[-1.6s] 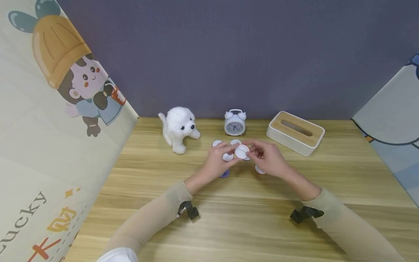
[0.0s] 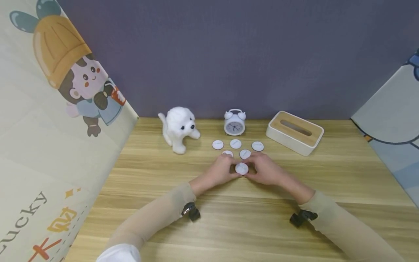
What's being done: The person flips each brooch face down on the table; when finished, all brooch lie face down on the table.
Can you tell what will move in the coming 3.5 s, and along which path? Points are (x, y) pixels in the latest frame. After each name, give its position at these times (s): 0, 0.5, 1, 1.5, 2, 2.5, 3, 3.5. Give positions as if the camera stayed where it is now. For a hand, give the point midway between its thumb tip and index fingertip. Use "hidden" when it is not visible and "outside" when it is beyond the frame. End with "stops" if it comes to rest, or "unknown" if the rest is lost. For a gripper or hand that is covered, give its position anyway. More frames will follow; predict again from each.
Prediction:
purple round brooch with white back: (224, 172) (224, 172) (223, 172) (225, 170) (227, 160) (227, 154) (226, 155) (224, 157)
left hand: (245, 171) (234, 168) (222, 173) (226, 171) (226, 162) (224, 158) (224, 155) (225, 159)
right hand: (245, 171) (240, 170) (228, 171) (229, 170) (231, 160) (232, 154) (231, 152) (229, 155)

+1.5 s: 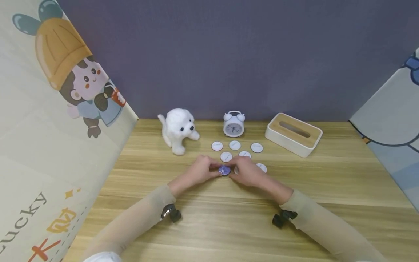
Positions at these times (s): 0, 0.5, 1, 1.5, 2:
purple round brooch with white back: (224, 171) (226, 161) (226, 156) (225, 156) (223, 158)
left hand: (225, 172) (225, 163) (223, 159) (223, 156) (224, 160)
right hand: (228, 171) (230, 162) (231, 155) (230, 154) (228, 157)

